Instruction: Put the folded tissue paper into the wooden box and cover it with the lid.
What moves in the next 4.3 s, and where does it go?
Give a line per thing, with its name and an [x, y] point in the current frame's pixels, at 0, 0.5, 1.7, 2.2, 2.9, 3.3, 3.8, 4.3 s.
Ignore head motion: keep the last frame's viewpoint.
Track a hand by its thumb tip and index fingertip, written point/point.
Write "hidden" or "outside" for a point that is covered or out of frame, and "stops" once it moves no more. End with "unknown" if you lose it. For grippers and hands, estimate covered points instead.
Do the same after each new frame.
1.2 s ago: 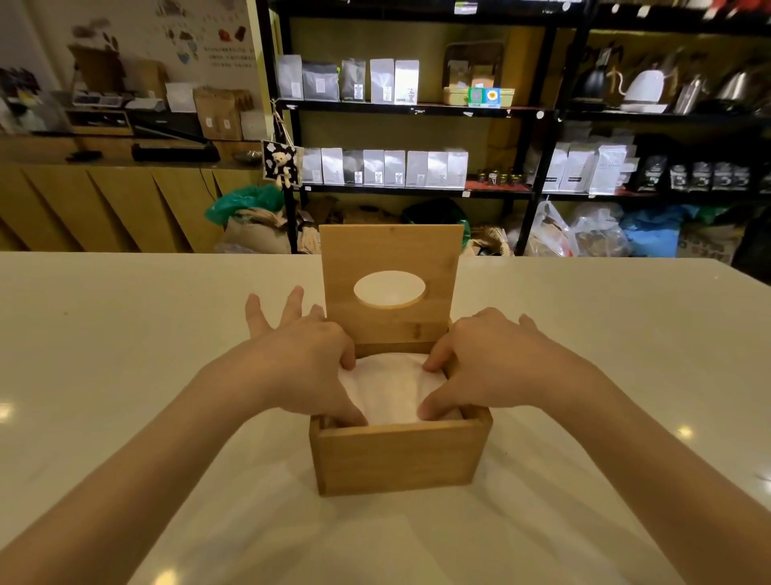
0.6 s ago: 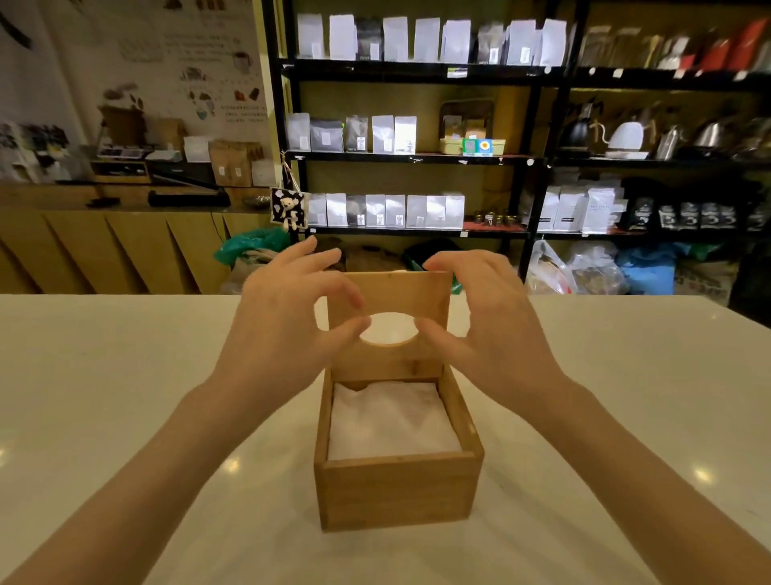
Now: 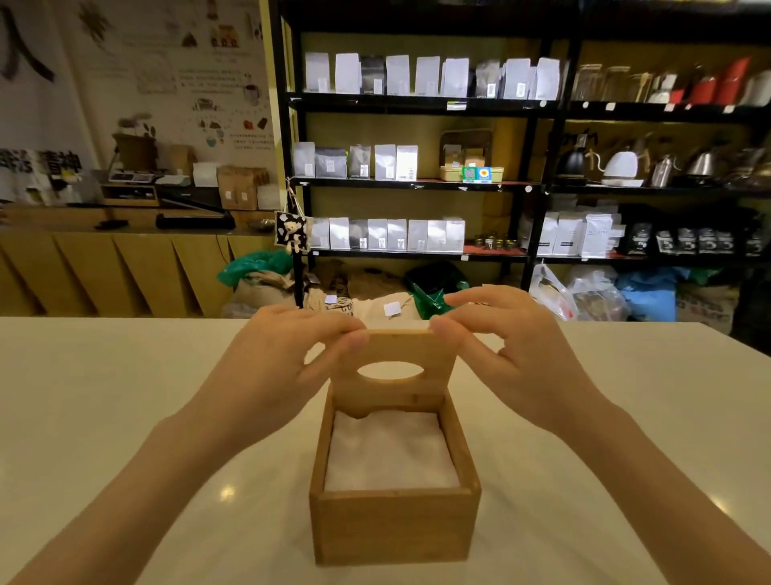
wooden lid with oval hole: [392, 368] [394, 433] [388, 445] stops
white folded tissue paper: [389, 451] [389, 451] hidden [373, 435] [379, 432] [397, 420] [394, 405] [388, 396]
left hand: [380, 331]/[375, 320] [383, 471]/[383, 405] [377, 486]/[377, 385] [377, 488]/[376, 386] [384, 449]/[395, 420] [393, 434]/[397, 420] [376, 413]/[395, 350] [362, 374]/[374, 350]
right hand: [433, 320]/[421, 329] [419, 475]/[399, 392] [358, 433]/[378, 436] [364, 428]/[368, 440] [398, 421]/[399, 435] [390, 461]/[389, 345] [404, 427]/[404, 409] [428, 369]/[418, 338]

